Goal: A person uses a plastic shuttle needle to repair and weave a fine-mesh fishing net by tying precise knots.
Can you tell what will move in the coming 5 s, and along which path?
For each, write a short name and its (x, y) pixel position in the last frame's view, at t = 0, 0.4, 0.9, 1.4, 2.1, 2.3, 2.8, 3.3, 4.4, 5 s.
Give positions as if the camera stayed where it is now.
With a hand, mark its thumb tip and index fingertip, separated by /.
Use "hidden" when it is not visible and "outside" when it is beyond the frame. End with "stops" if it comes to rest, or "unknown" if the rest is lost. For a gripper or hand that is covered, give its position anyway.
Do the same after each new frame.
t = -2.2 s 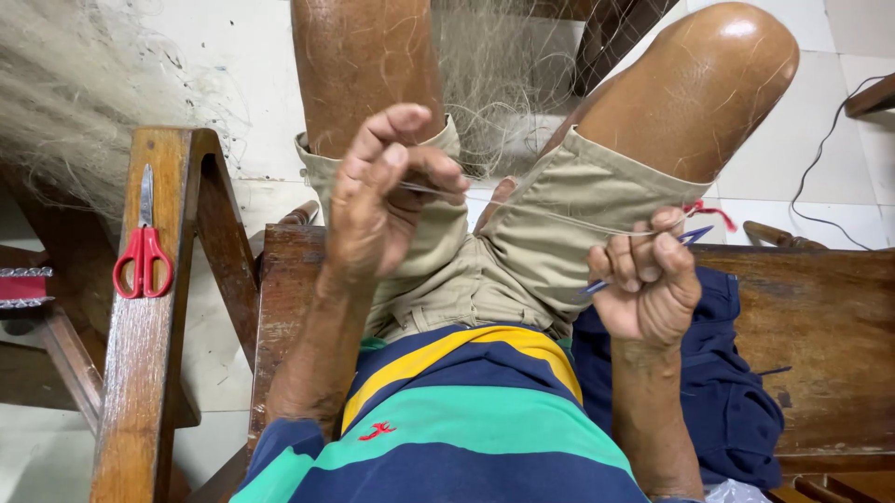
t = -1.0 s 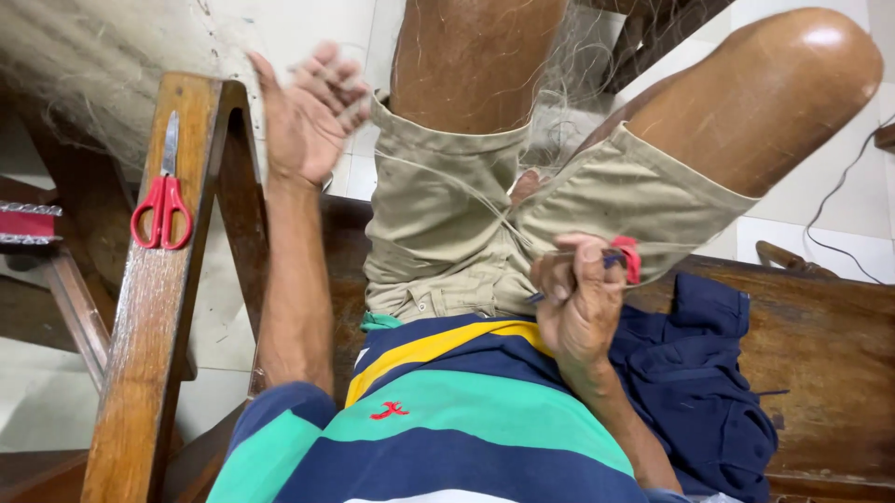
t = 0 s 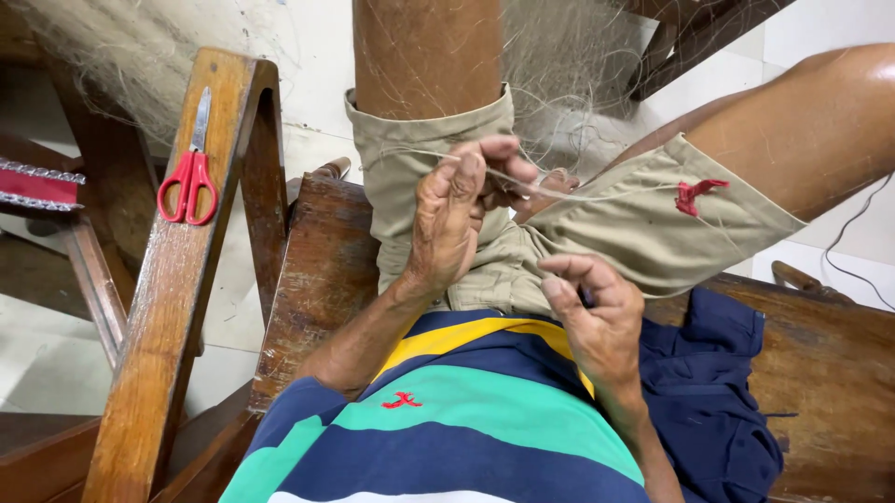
blue plastic shuttle needle: (586, 295) (593, 305) (591, 315) (552, 315) (636, 287) (634, 277) (631, 241) (582, 180) (573, 184) (498, 182)
fine-mesh fishing net: (573, 84) (567, 83) (558, 86) (544, 78) (557, 76) (552, 79) (561, 78) (557, 69) (538, 75) (540, 77)
white cord with red ribbon: (688, 194) (658, 206) (646, 206) (636, 218) (640, 215) (554, 241) (557, 254) (545, 244) (548, 251) (509, 260)
left hand: (469, 155)/(511, 137) (443, 190)/(477, 180) (469, 204)/(482, 195) (446, 209)/(468, 197) (439, 200)/(453, 196) (443, 203)/(452, 202) (469, 232)/(479, 225) (446, 220)/(456, 223) (468, 245)/(471, 242) (462, 240)/(467, 243)
right hand: (548, 281)/(547, 263) (555, 283)/(551, 283) (556, 285)/(545, 279) (524, 293)/(515, 289) (596, 241)/(590, 243) (594, 238)/(588, 225) (592, 197)/(579, 177) (543, 135)/(530, 128) (579, 184)/(572, 175) (510, 168)/(523, 181)

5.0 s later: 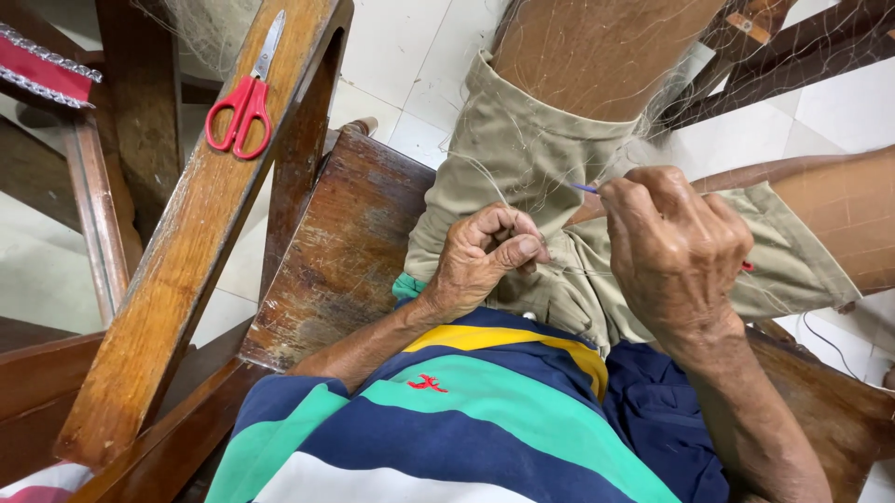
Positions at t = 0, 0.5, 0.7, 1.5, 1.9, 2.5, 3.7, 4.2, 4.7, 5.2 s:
blue plastic shuttle needle: (590, 189) (584, 163) (563, 178) (563, 221) (556, 227) (570, 215) (576, 225) (572, 230) (569, 246) (579, 297)
fine-mesh fishing net: (671, 91) (674, 87) (675, 89) (687, 103) (688, 104) (684, 103) (710, 95) (703, 96) (701, 97) (690, 101)
white cord with red ribbon: (580, 271) (731, 267) (726, 269) (726, 266) (727, 267) (586, 270) (587, 271) (581, 276) (720, 265) (730, 270)
left hand: (536, 240)/(536, 243) (533, 245)/(533, 241) (528, 242)/(527, 242) (522, 231)/(520, 237) (515, 228)/(513, 234) (521, 231)/(517, 236) (526, 223)/(523, 230) (528, 221)/(528, 228) (539, 220)/(536, 228) (546, 225)/(546, 232)
right hand: (608, 177)/(617, 194) (611, 155)/(605, 175) (584, 166)/(593, 177) (592, 206)/(576, 211) (585, 205)/(577, 213) (585, 201)/(583, 202) (594, 208)/(589, 206) (588, 217)/(583, 212) (566, 263)/(566, 230) (545, 312)/(538, 316)

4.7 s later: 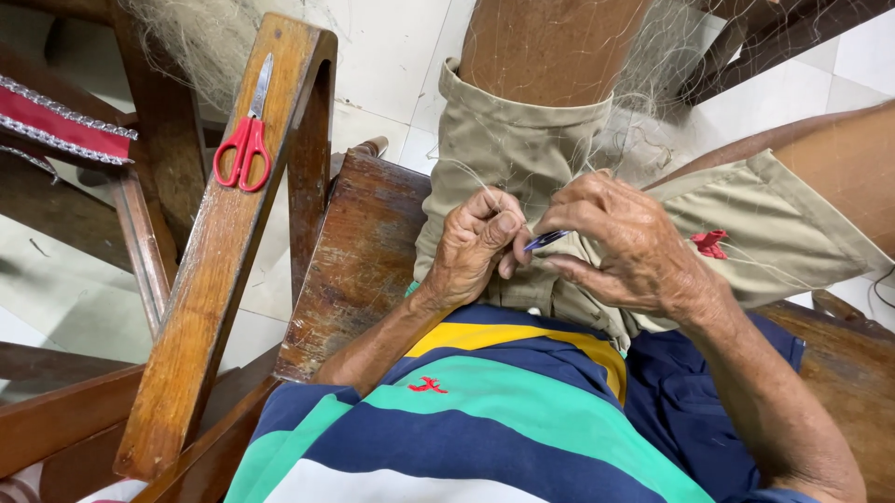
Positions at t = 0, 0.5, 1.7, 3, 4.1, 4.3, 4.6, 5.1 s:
blue plastic shuttle needle: (547, 240) (562, 290) (636, 384) (533, 276) (535, 249) (543, 247) (558, 257) (565, 295)
white cord with red ribbon: (706, 243) (724, 247) (711, 243) (705, 235) (758, 222) (753, 219) (753, 219) (770, 229)
left hand: (515, 219)/(517, 227) (528, 223)/(531, 229) (505, 225)/(515, 229) (509, 232)/(527, 227) (519, 194)/(526, 196) (529, 214)/(533, 207) (554, 266)/(565, 239) (561, 297)/(578, 286)
right hand: (545, 258)/(542, 225) (530, 308)/(523, 313) (667, 398)/(645, 382) (555, 261)/(563, 243) (547, 239)/(558, 222) (547, 241)/(558, 224) (565, 257)/(584, 243) (615, 197)/(589, 195)

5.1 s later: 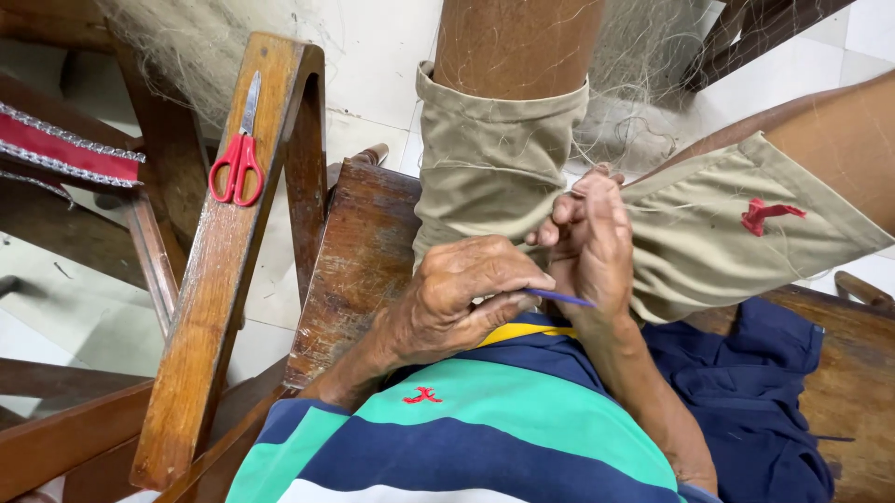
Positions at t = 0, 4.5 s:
fine-mesh fishing net: (636, 81) (678, 77)
white cord with red ribbon: (755, 215) (765, 239)
right hand: (600, 191)/(575, 191) (599, 236)/(579, 193)

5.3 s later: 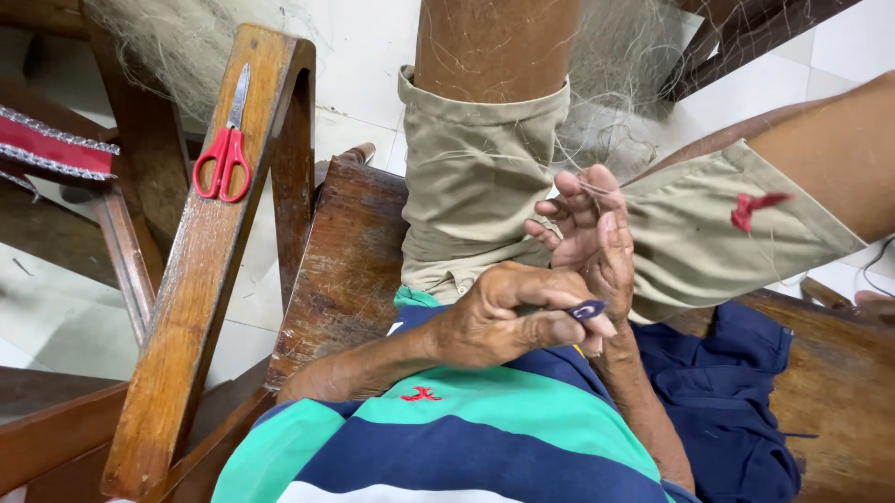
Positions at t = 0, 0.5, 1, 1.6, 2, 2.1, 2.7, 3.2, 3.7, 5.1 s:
blue plastic shuttle needle: (583, 310) (616, 313) (708, 294) (721, 216) (606, 161) (603, 160) (643, 182) (649, 198) (727, 240) (553, 263)
fine-mesh fishing net: (622, 81) (598, 80) (598, 80) (602, 78) (601, 79) (600, 79) (611, 80) (611, 84) (609, 89) (608, 81)
white cord with red ribbon: (744, 211) (736, 212) (736, 212) (613, 210) (554, 179) (553, 179) (609, 250) (614, 251) (672, 231) (718, 222)
left hand: (586, 338)/(607, 334) (600, 325)/(612, 283) (529, 247)/(530, 226) (535, 180)/(552, 176) (529, 191)/(542, 182) (527, 192)/(541, 183) (532, 198)/(542, 191) (548, 202)/(555, 202) (543, 205)/(549, 204) (558, 206)/(560, 201)
right hand: (611, 222)/(597, 172) (645, 337)/(642, 284) (714, 302)/(703, 285) (672, 210)/(686, 169) (600, 173)/(561, 134) (603, 170)/(570, 112) (634, 187)/(619, 111) (634, 202)/(625, 123) (672, 243)/(687, 177) (559, 242)/(571, 224)

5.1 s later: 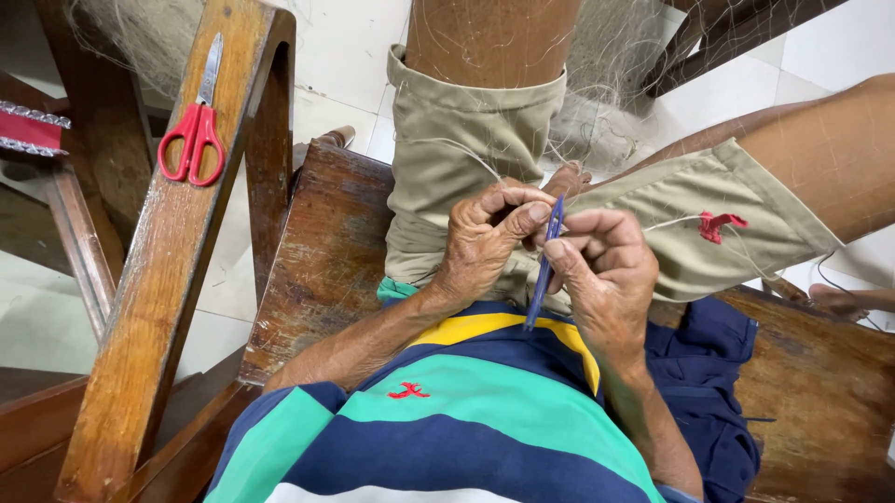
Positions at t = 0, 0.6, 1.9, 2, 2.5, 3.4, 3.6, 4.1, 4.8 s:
blue plastic shuttle needle: (544, 263) (540, 260) (528, 237) (528, 236) (527, 237) (524, 240) (527, 237) (535, 217) (527, 218)
left hand: (551, 204)/(552, 198) (545, 211)/(551, 202) (544, 202)/(550, 201) (546, 202)/(551, 201) (549, 203)/(553, 200) (544, 202)/(548, 197) (545, 201)/(550, 197) (544, 198)/(549, 196) (531, 222)/(542, 206)
right hand: (551, 241)/(563, 222) (547, 251)/(567, 231) (610, 275)/(567, 199) (600, 273)/(558, 182) (566, 197)/(569, 192) (562, 199)/(565, 196) (564, 198)/(565, 200) stops

